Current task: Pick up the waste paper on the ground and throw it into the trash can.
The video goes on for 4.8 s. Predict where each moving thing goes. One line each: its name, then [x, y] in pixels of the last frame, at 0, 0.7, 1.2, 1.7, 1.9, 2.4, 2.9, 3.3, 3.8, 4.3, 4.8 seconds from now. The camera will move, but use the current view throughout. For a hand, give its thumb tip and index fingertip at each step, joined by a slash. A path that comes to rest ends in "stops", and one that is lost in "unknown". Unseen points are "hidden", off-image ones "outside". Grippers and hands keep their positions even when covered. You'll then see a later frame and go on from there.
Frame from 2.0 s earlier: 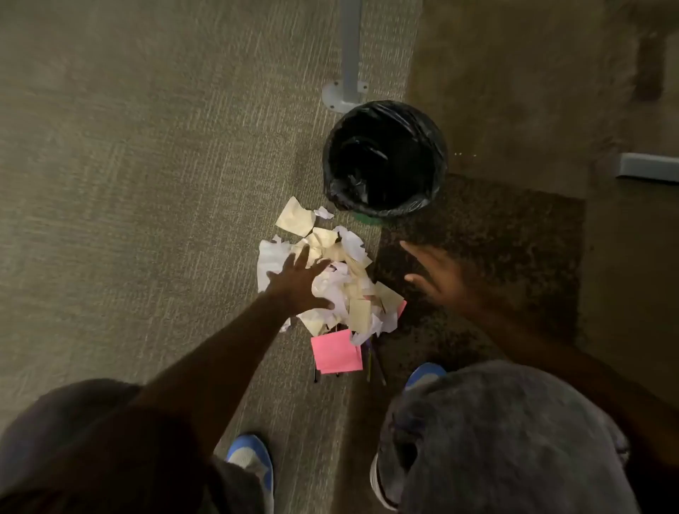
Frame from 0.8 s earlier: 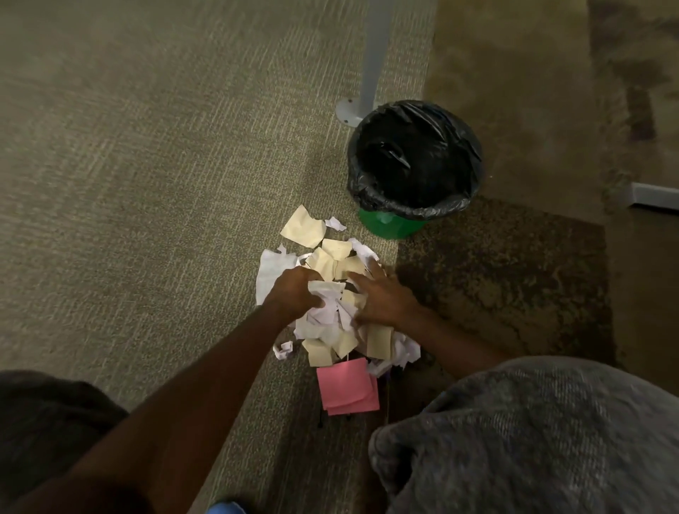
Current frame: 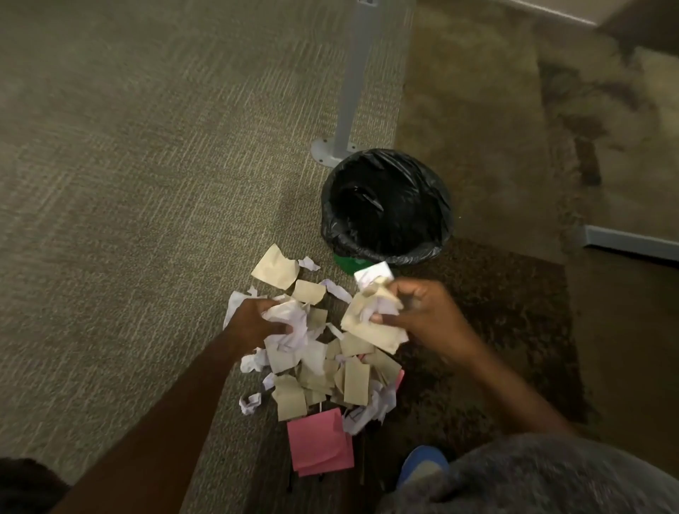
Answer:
bunch of beige and white paper scraps: [373, 316] [354, 201] stops
bunch of crumpled white paper: [289, 331] [322, 317] [389, 207] [381, 230] stops
handful of beige and white paper: hidden hidden hidden hidden hidden hidden hidden hidden hidden [354, 359] [403, 354]
wad of cream and white paper: [275, 267] [275, 267] [275, 267] [275, 267] [275, 267] [263, 272] [250, 316] [260, 328] [300, 356] [324, 377] [320, 367]
left hand: [286, 332]/[283, 316] [327, 309]/[334, 294] [396, 191]/[389, 164] [295, 275]/[279, 255] [307, 299]/[288, 260] [266, 279]/[259, 274] [249, 338]/[243, 286] [250, 345]/[251, 307] [301, 372]/[305, 348] [319, 390]/[320, 360] [313, 383]/[316, 360]
right hand: [372, 320]/[372, 306] [385, 213]/[388, 191] [452, 204]/[444, 197] [430, 237]/[411, 234] [389, 289]/[366, 293] [324, 297]/[311, 280] [305, 327]/[286, 298] [340, 316]/[325, 309] [368, 378]/[353, 353] [361, 385]/[345, 360] [381, 357]/[388, 346]

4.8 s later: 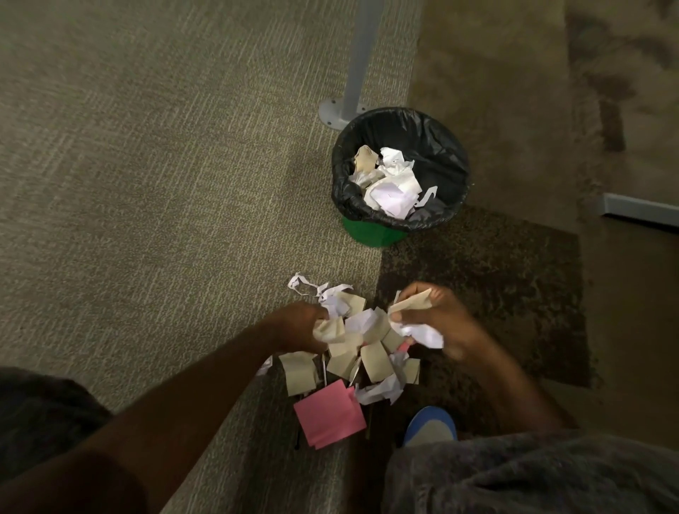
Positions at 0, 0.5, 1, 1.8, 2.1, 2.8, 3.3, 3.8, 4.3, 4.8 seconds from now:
handful of beige and white paper: [415, 318] [406, 163] hidden hidden hidden hidden hidden hidden hidden hidden
wad of cream and white paper: [330, 332] [354, 319] [410, 169] [389, 184] stops
bunch of paper strips and scraps: hidden hidden hidden hidden hidden [338, 320] [405, 316] [371, 339] [388, 336] [372, 363]
small bunch of beige paper scraps: hidden hidden hidden hidden hidden [307, 321] [311, 311] [325, 336] [350, 359] [351, 350]
left hand: [323, 346]/[326, 325] [352, 337]/[351, 319] [446, 180]/[422, 122] [358, 185]/[365, 188] [345, 180]/[354, 167] [304, 322]/[309, 293] [304, 311]/[306, 308] [323, 332]/[327, 334] [361, 377]/[348, 344] [347, 346]/[347, 333]
right hand: [392, 321]/[399, 310] [400, 177]/[401, 150] [476, 168]/[472, 163] [365, 281]/[351, 274] [366, 298]/[356, 280] [340, 319]/[325, 300] [390, 321]/[398, 308] [380, 339]/[373, 327] [389, 350]/[392, 329] [388, 412]/[367, 352]

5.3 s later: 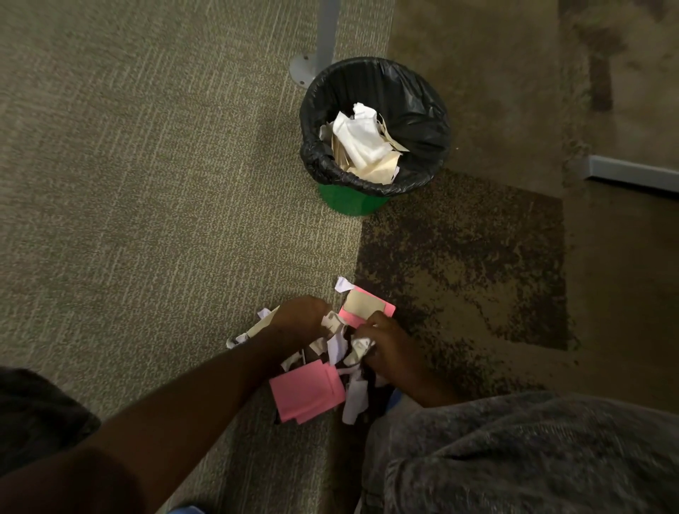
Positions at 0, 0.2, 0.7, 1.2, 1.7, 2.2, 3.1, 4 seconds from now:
bunch of paper strips and scraps: [359, 348] [362, 317] [436, 73] [352, 117] stops
small bunch of beige paper scraps: [330, 322] [324, 322] [331, 279] [385, 82] [375, 135] stops
handful of crumpled white and beige scraps: hidden hidden hidden hidden hidden [348, 280] [360, 295] [383, 298]
small wad of beige and white scraps: hidden hidden hidden hidden hidden hidden [297, 285] [264, 308]
left hand: [330, 330]/[326, 315] [328, 321]/[322, 316] [335, 276]/[332, 274] [391, 76]/[378, 74] [337, 192]/[340, 189] [315, 322]/[328, 310] [288, 288]/[299, 289] [279, 296]/[275, 297]
right hand: [361, 353]/[356, 343] [365, 336]/[370, 324] [401, 103]/[412, 76] [408, 117]/[397, 96] [382, 251]/[370, 258] [362, 306]/[342, 288] [359, 299]/[369, 283] [375, 306]/[381, 284]

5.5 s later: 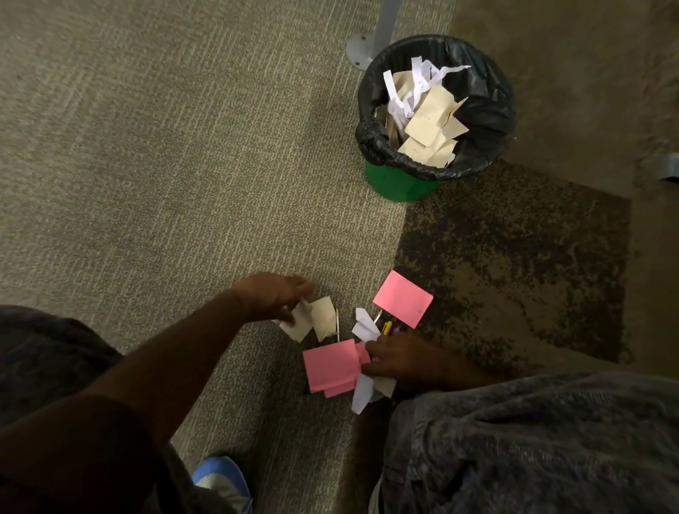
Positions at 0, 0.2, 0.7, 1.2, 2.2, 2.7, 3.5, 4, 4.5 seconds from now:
handful of crumpled white and beige scraps: [382, 382] [386, 375] [383, 305] [372, 318] [350, 297] [383, 322] [389, 296] [439, 91] [426, 102]
small wad of beige and white scraps: [296, 318] [297, 299] [291, 276] [283, 278] [273, 290] [333, 311] [275, 253] [321, 241] [448, 120]
left hand: [290, 320]/[307, 295] [290, 290]/[292, 288] [290, 270]/[278, 269] [303, 257]/[282, 271] [276, 300]/[269, 301] [326, 327]/[349, 300] [290, 256]/[280, 260] [332, 200]/[334, 240] [466, 24]/[482, 38]
right hand: [375, 379]/[365, 366] [384, 370]/[377, 359] [376, 299]/[383, 298] [363, 325]/[379, 311] [367, 313]/[346, 305] [386, 326]/[359, 308] [379, 285]/[374, 280] [445, 85]/[462, 64] [507, 89]/[493, 71]

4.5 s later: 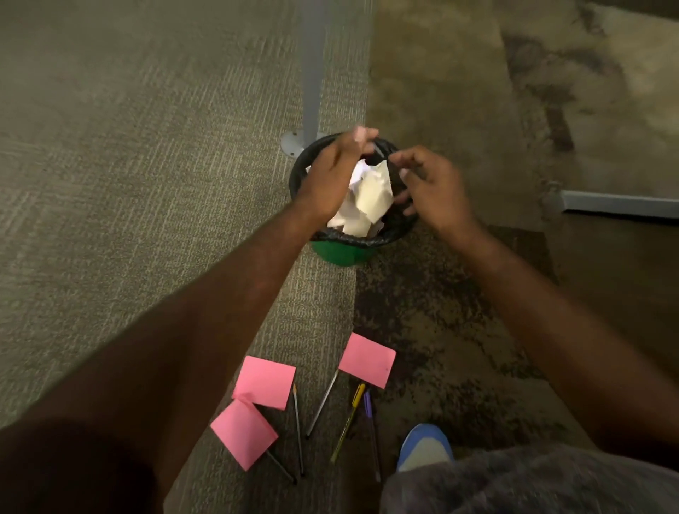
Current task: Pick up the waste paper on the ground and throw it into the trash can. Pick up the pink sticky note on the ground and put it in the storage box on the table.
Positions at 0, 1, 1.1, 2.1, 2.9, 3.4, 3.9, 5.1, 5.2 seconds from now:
pink sticky note: [367, 359] [367, 359] [361, 358] [350, 329] [363, 320] [424, 273] hidden hidden hidden
pink sticky note: [244, 432] [244, 432] [244, 432] [274, 478] [303, 445] [275, 353] hidden hidden hidden
pink sticky note: [265, 382] [265, 382] [275, 394] [271, 462] [286, 425] [248, 328] hidden hidden hidden
left hand: [356, 134]/[374, 139] [271, 363]/[288, 346] [270, 365]/[284, 347] [274, 468]/[248, 444] [298, 439]/[276, 433] [256, 347]/[237, 332] unknown
right hand: [405, 171]/[390, 160] [370, 381]/[370, 328] [371, 379]/[372, 328] [362, 340]/[370, 335] [380, 318]/[377, 319] [444, 273]/[441, 271] unknown

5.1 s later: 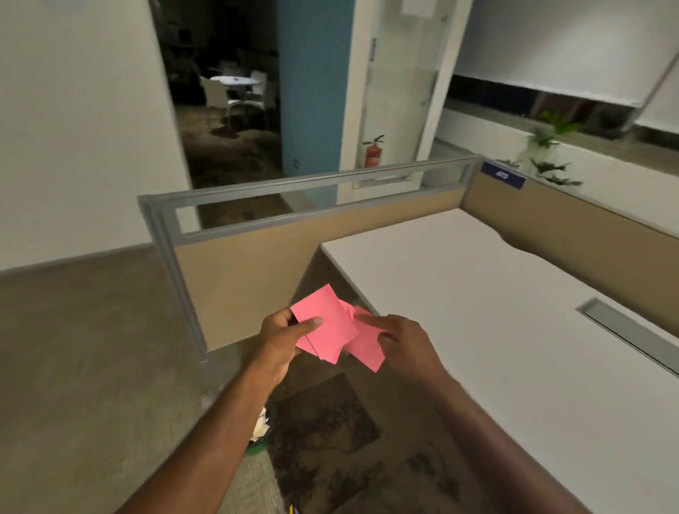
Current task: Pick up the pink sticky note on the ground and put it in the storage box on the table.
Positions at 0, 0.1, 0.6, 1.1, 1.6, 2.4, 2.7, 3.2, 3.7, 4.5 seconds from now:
pink sticky note: [366, 344] [396, 343] [570, 338] [648, 315] outside outside outside outside outside hidden
pink sticky note: [324, 333] [349, 329] [509, 330] [596, 299] outside outside outside outside outside outside
pink sticky note: [326, 320] [353, 317] [519, 322] [609, 293] outside outside outside outside outside outside
left hand: [320, 323]/[315, 312] [350, 320]/[343, 309] [517, 327]/[512, 305] [605, 294]/[599, 279] outside outside outside outside outside outside
right hand: [381, 327]/[361, 313] [403, 328]/[387, 318] [577, 333]/[540, 310] [641, 319]/[626, 330] outside outside outside outside outside outside

